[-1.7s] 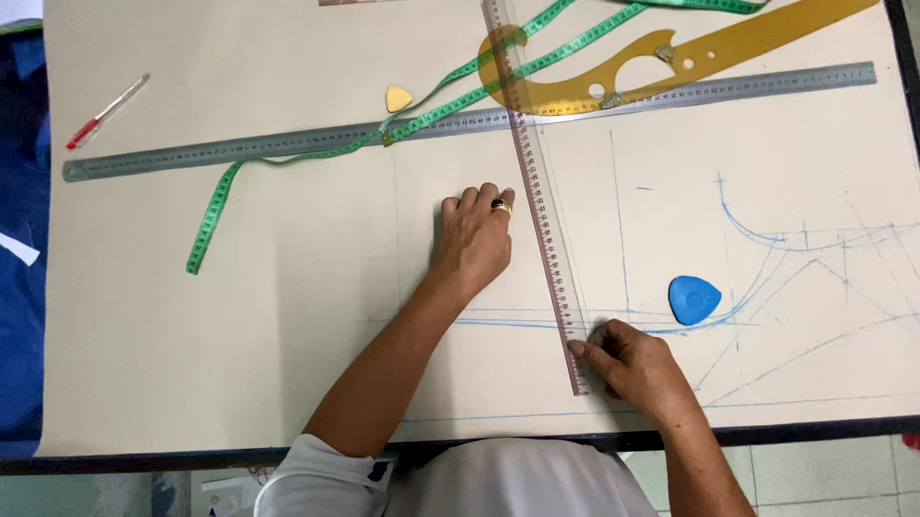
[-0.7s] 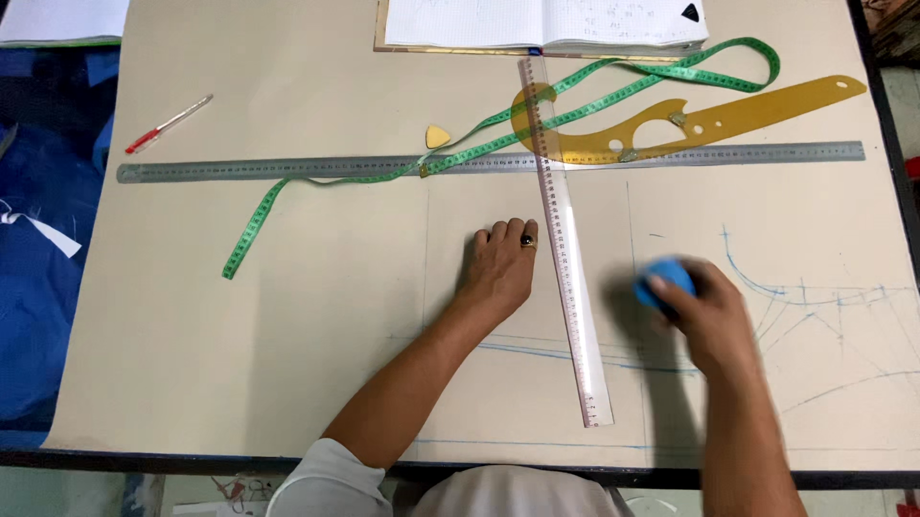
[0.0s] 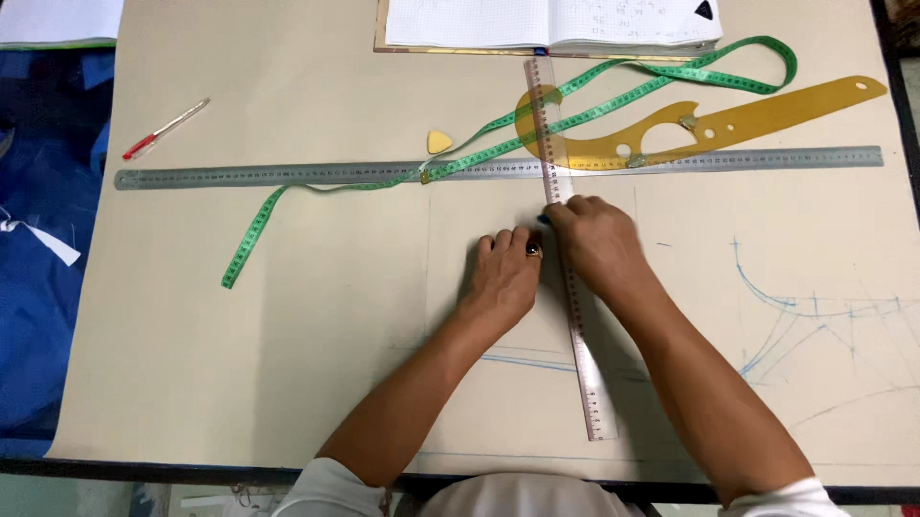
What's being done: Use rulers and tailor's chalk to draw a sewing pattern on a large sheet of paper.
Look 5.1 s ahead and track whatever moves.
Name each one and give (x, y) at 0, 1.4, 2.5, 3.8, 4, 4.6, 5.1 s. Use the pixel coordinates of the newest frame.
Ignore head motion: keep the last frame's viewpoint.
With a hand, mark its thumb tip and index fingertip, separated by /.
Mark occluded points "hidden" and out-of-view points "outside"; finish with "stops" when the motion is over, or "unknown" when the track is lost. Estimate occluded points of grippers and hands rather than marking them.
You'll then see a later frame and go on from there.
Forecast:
blue tailor's chalk: (545, 218) (810, 398) (760, 365) (697, 249) (721, 248) (782, 243) (781, 245)
yellow French curve ruler: (704, 129) (704, 129) (733, 207) (734, 222) stops
left hand: (521, 268)/(533, 251) (615, 339)/(604, 336) (653, 224)/(643, 194) (630, 243)/(642, 234) (626, 245)/(638, 235) (623, 234)/(635, 227) (621, 236)/(632, 229)
right hand: (556, 222)/(553, 219) (798, 397)/(806, 391) (746, 366)/(748, 364) (686, 250)/(699, 245) (699, 245)/(719, 248) (773, 244)/(786, 250) (771, 245)/(787, 249)

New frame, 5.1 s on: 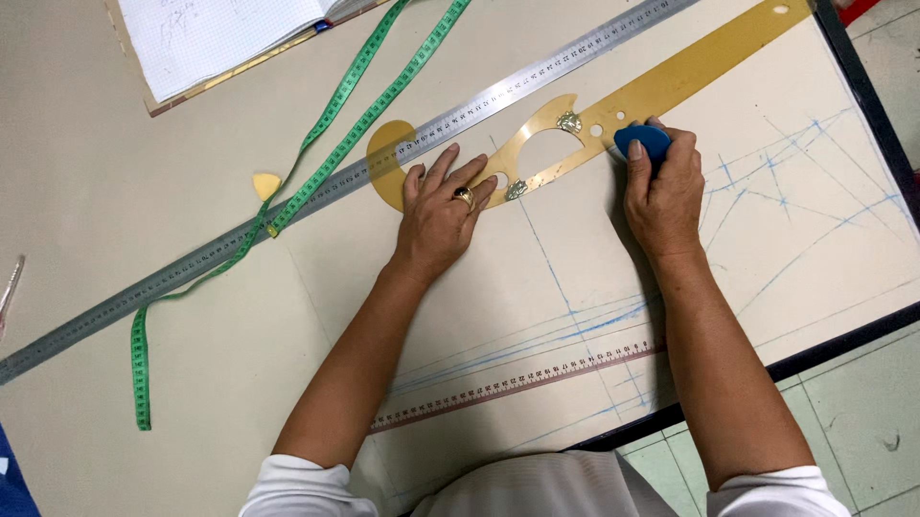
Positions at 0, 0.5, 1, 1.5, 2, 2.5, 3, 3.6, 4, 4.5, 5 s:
blue tailor's chalk: (643, 141) (671, 135) (654, 137) (653, 137) (652, 137) (651, 136) (652, 135) (649, 136) (634, 136) (527, 203) (553, 187)
left hand: (487, 199)/(497, 184) (492, 204)/(510, 188) (491, 206)/(514, 191) (501, 201)/(506, 182) (499, 199)/(503, 182) (497, 199)/(501, 184) (494, 200)/(497, 184) (503, 193)/(499, 188) (502, 185)/(536, 181) (511, 185)/(532, 183) (513, 180)/(521, 179)
right hand: (637, 143)/(656, 137) (672, 139)/(685, 140) (654, 135)/(668, 135) (653, 135)/(666, 135) (651, 134)/(666, 133) (650, 135)/(664, 134) (654, 132)/(666, 134) (652, 132)/(666, 136) (631, 138)/(648, 137) (538, 203)/(528, 194) (566, 184)/(557, 177)

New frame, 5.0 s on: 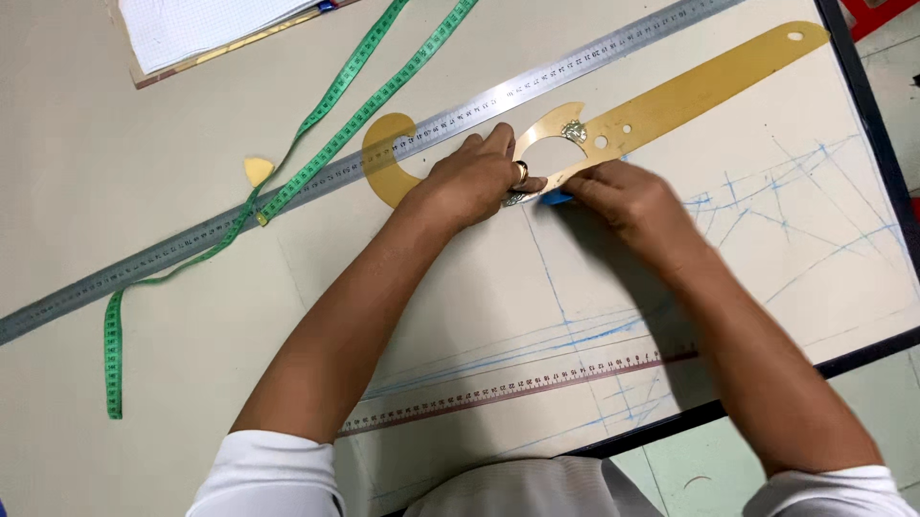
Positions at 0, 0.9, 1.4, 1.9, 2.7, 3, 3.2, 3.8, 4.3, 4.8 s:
blue tailor's chalk: (558, 197) (683, 240) (693, 237) (703, 234) (444, 302) (527, 281) (524, 282) hidden hidden hidden
yellow French curve ruler: (599, 135) (595, 147) (604, 150) (613, 152) (366, 227) (373, 217) (373, 214) (370, 218) (368, 218) (359, 223)
green measuring tape: (346, 131) (346, 131) (346, 131) (306, 159) (294, 127) stops
long steel ruler: (367, 161) (367, 161) (367, 161) (317, 182) (278, 152) stops
left hand: (516, 185)/(524, 184) (499, 186)/(525, 156) (265, 174)/(322, 160) (280, 219)/(283, 196) (321, 255)/(343, 242) (325, 243)/(350, 233) (326, 241)/(350, 229) (323, 238)/(350, 229) (327, 238)/(344, 224) (308, 242)/(316, 255)
right hand: (571, 195)/(562, 187) (696, 217)/(704, 209) (573, 7)/(609, 75) (736, 140)/(716, 175) (425, 253)/(431, 259) (529, 231)/(530, 197) (527, 235)/(525, 199) (476, 266)/(485, 227) stops

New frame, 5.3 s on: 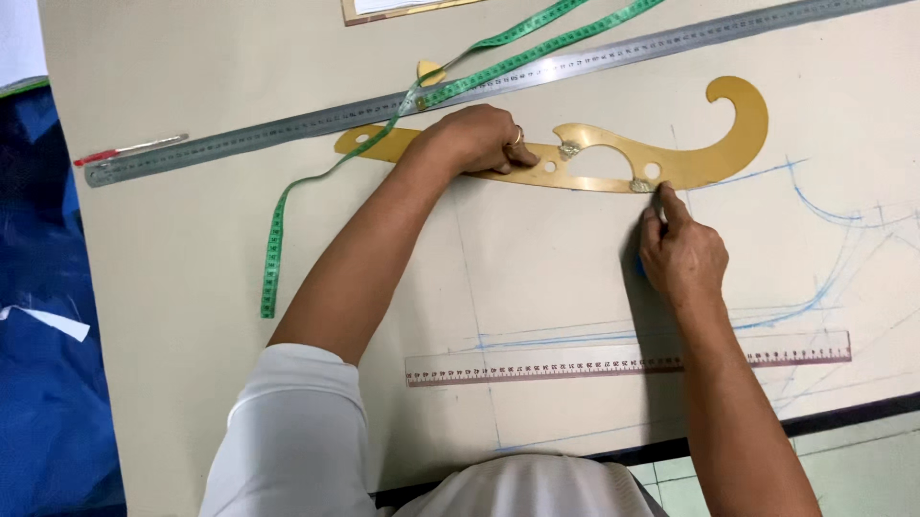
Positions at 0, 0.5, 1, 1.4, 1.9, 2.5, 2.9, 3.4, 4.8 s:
blue tailor's chalk: (641, 266) (598, 184) (536, 184) (631, 189) (816, 190) (740, 250) (762, 268) (732, 306) (584, 174)
yellow French curve ruler: (549, 162) (548, 162) (546, 158) (550, 159) (560, 161) (532, 223) (498, 201) stops
left hand: (505, 174)/(526, 164) (508, 177)/(530, 164) (511, 174)/(530, 162) (511, 174)/(532, 164) (506, 180)/(521, 145) (468, 254)/(495, 200) (434, 205)/(427, 195) (378, 198)/(369, 173) (518, 263)/(494, 215)
right hand: (653, 215)/(663, 190) (591, 197)/(612, 165) (547, 188)/(540, 179) (649, 194)/(633, 181) (806, 198)/(821, 185) (709, 241)/(729, 183) (712, 225)/(717, 224) (683, 266)/(702, 268) (586, 185)/(588, 171)

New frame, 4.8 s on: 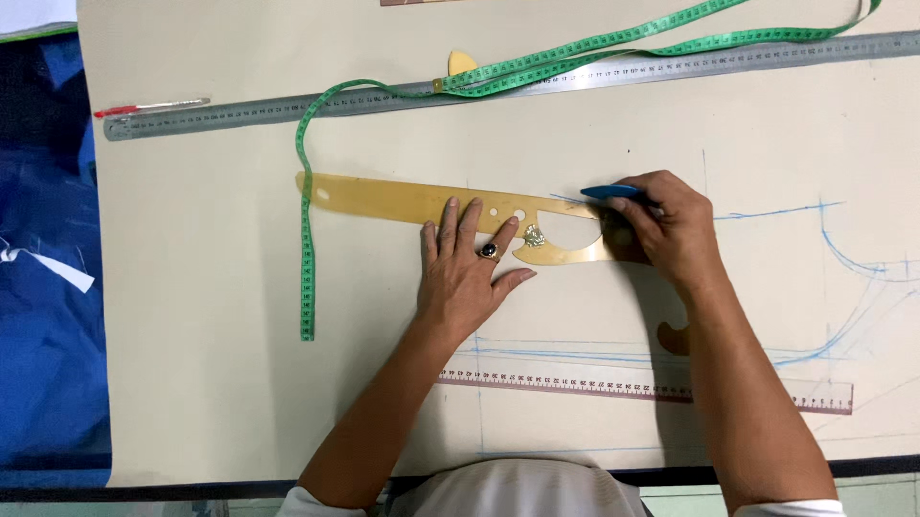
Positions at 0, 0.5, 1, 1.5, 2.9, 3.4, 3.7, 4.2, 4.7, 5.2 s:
blue tailor's chalk: (612, 191) (598, 198) (489, 179) (695, 191) (859, 303) (775, 326) (722, 351) (752, 346) (649, 355) (679, 350)
yellow French curve ruler: (517, 213) (516, 214) (501, 212) (522, 233) hidden (301, 187) stops
left hand: (533, 273)/(515, 220) (534, 274)/(514, 222) (533, 272)/(510, 220) (472, 262)/(458, 234) unknown
right hand: (613, 202)/(617, 188) (602, 205)/(603, 193) (500, 188)/(495, 173) (685, 202)/(710, 227) (859, 309)/(858, 303) (783, 337)/(773, 331) (729, 361)/(715, 348) (752, 353)/(740, 347) (645, 368)/(664, 360) (677, 360)/(698, 354)

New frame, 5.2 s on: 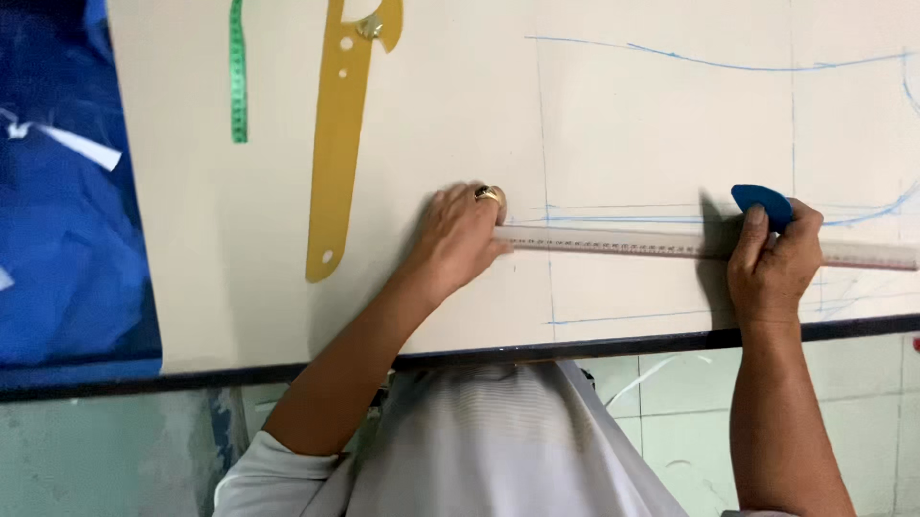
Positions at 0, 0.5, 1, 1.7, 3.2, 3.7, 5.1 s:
clear plastic ruler with red scale: (704, 243) (606, 159) (445, 204) (327, 323) (332, 170) (460, 235) (502, 224)
blue tailor's chalk: (762, 204) (874, 148) (518, 389) (538, 403) (524, 339) (524, 423) (536, 399)
left hand: (510, 251)/(497, 223) (604, 186)/(612, 172) (460, 228)/(455, 231) (432, 326)/(450, 296) (389, 49)/(351, 72) (461, 157)/(452, 144) (509, 187)/(521, 114)
right hand: (762, 212)/(783, 206) (862, 204)/(849, 161) (519, 389)/(511, 385) (537, 410)/(537, 406) (517, 355)/(529, 369) (514, 427)/(518, 419) (530, 401)/(529, 404)

